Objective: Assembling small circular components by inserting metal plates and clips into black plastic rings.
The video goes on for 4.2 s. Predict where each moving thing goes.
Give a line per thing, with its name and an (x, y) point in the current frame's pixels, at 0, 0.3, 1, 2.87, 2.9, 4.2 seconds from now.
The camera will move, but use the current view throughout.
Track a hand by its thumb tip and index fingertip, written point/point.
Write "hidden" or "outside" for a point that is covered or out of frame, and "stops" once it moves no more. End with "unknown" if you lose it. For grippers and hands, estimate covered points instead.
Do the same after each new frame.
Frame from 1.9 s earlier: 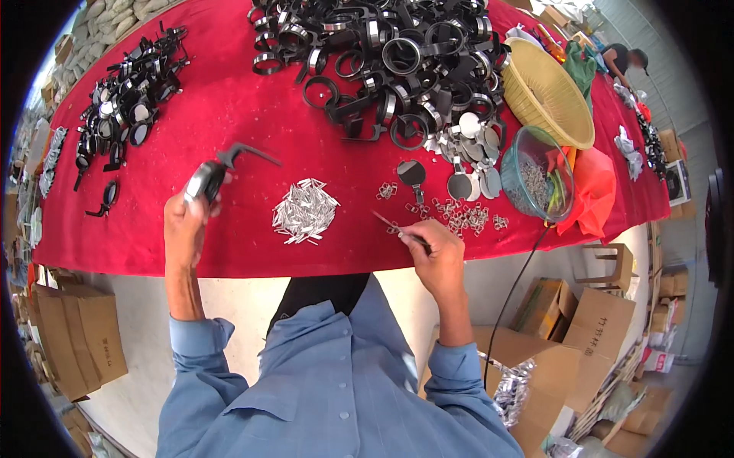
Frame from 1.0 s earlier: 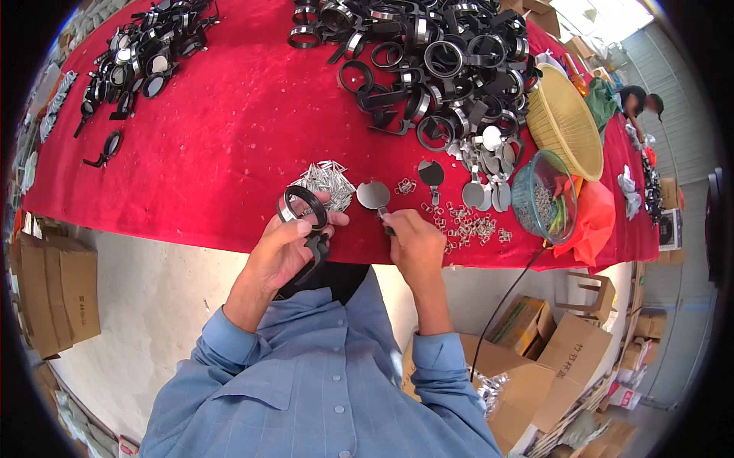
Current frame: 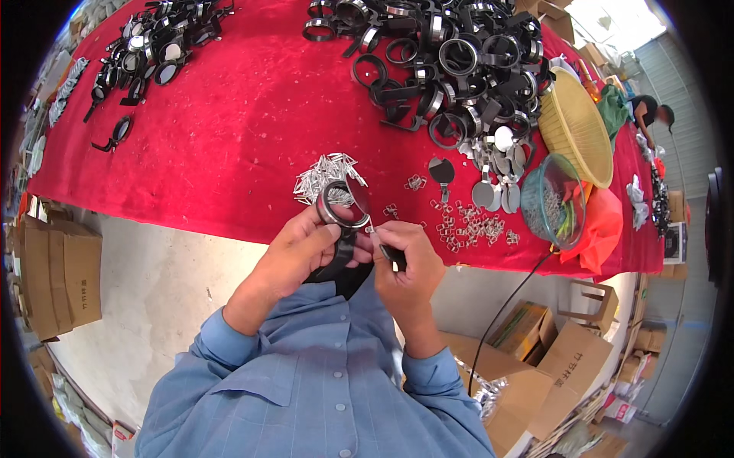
black plastic ring with handle: (342, 205) (339, 210) (339, 212) (325, 228) (326, 230) (271, 218)
round metal plate with tab: (358, 195) (349, 206) (347, 210) (328, 221) (329, 222) (273, 212)
small black hand tool: (395, 256) (383, 259) (376, 267) (432, 247) (429, 249) (342, 226)
left hand: (334, 229)/(353, 212) (341, 232)/(347, 215) (343, 227)/(348, 220) (311, 245)/(321, 226) (313, 244)/(323, 227) (260, 228)/(269, 213)
right hand: (375, 242)/(383, 233) (366, 248)/(374, 238) (356, 254)/(363, 246) (414, 239)/(414, 232) (407, 240)/(408, 232) (336, 226)/(342, 219)

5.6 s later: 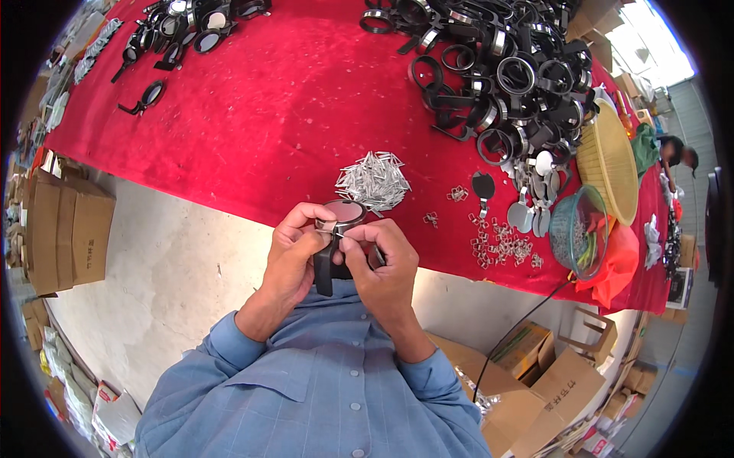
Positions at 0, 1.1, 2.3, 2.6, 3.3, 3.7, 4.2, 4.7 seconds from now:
black plastic ring with handle: (341, 218) (319, 196) (334, 215) (339, 206) hidden hidden hidden hidden
round metal plate with tab: (343, 212) (320, 194) (338, 212) (343, 204) hidden hidden hidden hidden
black plastic ring with handle: (425, 72) (425, 72) (425, 72) (425, 72) (425, 72) (425, 72) (425, 70) (369, 53)
black ring with fitted metal plate: (151, 95) (151, 95) (151, 95) (151, 95) (151, 95) (160, 63) (173, 56) (173, 56)
small black hand tool: (374, 255) (387, 229) (384, 242) (383, 235) (374, 234) (395, 220) (485, 212) (483, 209)
left hand: (326, 234)/(330, 215) (324, 233)/(320, 212) (364, 264)/(349, 235) (364, 258)/(356, 225) (172, 99)/(157, 88) (176, 69)/(168, 55) (388, 78)/(403, 68) (326, 33)/(351, 42)
right hand: (350, 239)/(354, 237) (381, 234)/(375, 221) (350, 245)/(368, 238) (350, 237)/(371, 231) (356, 228)/(361, 226) (382, 212)/(386, 208) (477, 209)/(493, 210) (475, 203)/(488, 199)

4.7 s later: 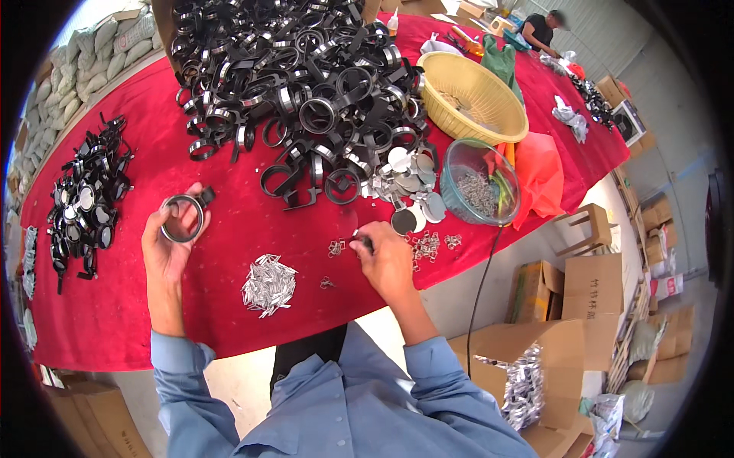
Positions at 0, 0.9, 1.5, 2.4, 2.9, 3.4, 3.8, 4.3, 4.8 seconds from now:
black plastic ring with handle: (182, 218) (272, 299) (271, 308) (288, 332) (285, 337) (280, 340) (262, 345) (243, 344) (247, 336)
round metal plate with tab: (351, 224) (283, 290) (274, 303) (290, 328) (288, 330) (285, 333) (266, 338) (247, 337) (250, 328)
small black hand tool: (366, 243) (332, 324) (318, 356) (378, 259) (374, 282) (328, 339) (305, 310) (298, 325) (290, 341)
small wire spring clip: hidden hidden hidden (360, 256) (344, 285) (292, 339) hidden hidden hidden
left hand: (161, 208)/(180, 200) (287, 324)/(290, 309) (264, 311)/(276, 304) (290, 354)/(293, 339) (289, 346)/(290, 334) (285, 339)/(287, 329) (262, 349)/(267, 338) (248, 351)/(247, 336) (249, 347)/(245, 331)
right hand: (357, 243)/(363, 232) (310, 309)/(309, 305) (301, 341)/(293, 338) (367, 249)/(365, 242) (349, 282)/(347, 279) (302, 340)/(300, 336) (292, 309)/(289, 303) (290, 309)/(289, 303) (272, 335)/(265, 332)

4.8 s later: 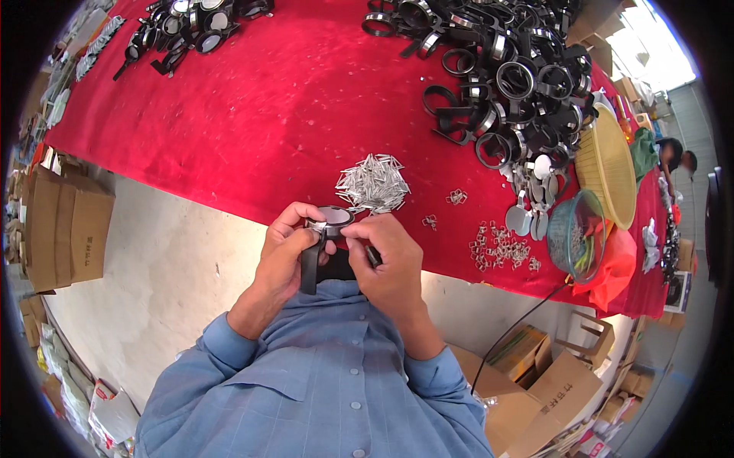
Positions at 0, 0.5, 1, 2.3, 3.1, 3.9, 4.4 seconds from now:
black plastic ring with handle: (329, 222) (333, 225) (341, 230) (315, 208) (276, 152) (206, 66) (206, 66)
round metal plate with tab: (333, 215) (338, 217) (346, 223) (317, 208) (282, 144) (206, 67) (206, 67)
black plastic ring with handle: (485, 117) (485, 117) (485, 117) (485, 117) (485, 117) (483, 118) (457, 123)
round metal plate with tab: (516, 218) (516, 218) (516, 218) (516, 218) (516, 218) (496, 202) (482, 191)
small black hand tool: (372, 255) (364, 262) (378, 257) (350, 242) (419, 219) (522, 198) (495, 220)
left hand: (314, 234)/(320, 215) (323, 236)/(330, 220) (333, 240)/(338, 223) (346, 248)/(332, 225) (303, 175)/(302, 138) (465, 154)/(464, 132) (420, 141)/(425, 130)
right hand: (355, 238)/(352, 230) (347, 243)/(351, 225) (351, 243)/(357, 231) (319, 248)/(347, 234) (418, 219)/(417, 213) (515, 191)/(524, 196) (489, 209)/(493, 207)

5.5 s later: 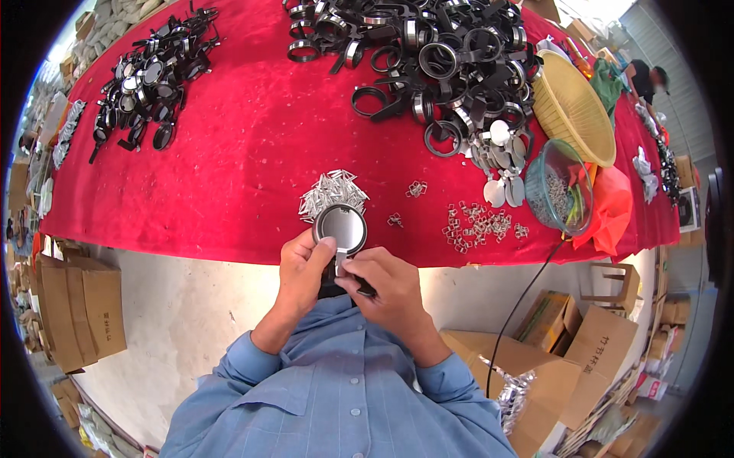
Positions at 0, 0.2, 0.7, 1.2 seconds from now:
black plastic ring with handle: (339, 230) (339, 239) (341, 262) (328, 249)
round metal plate with tab: (341, 228) (340, 237) (341, 260) (331, 249)
small black hand tool: (365, 286) (403, 271) (396, 259) (422, 230)
left hand: (329, 237)/(343, 234) (326, 247)/(343, 240) (329, 297)/(337, 274) (319, 282)/(326, 261)
right hand: (346, 274)/(349, 266) (369, 257)/(379, 243) (371, 250)/(372, 246) (407, 223)/(411, 214)

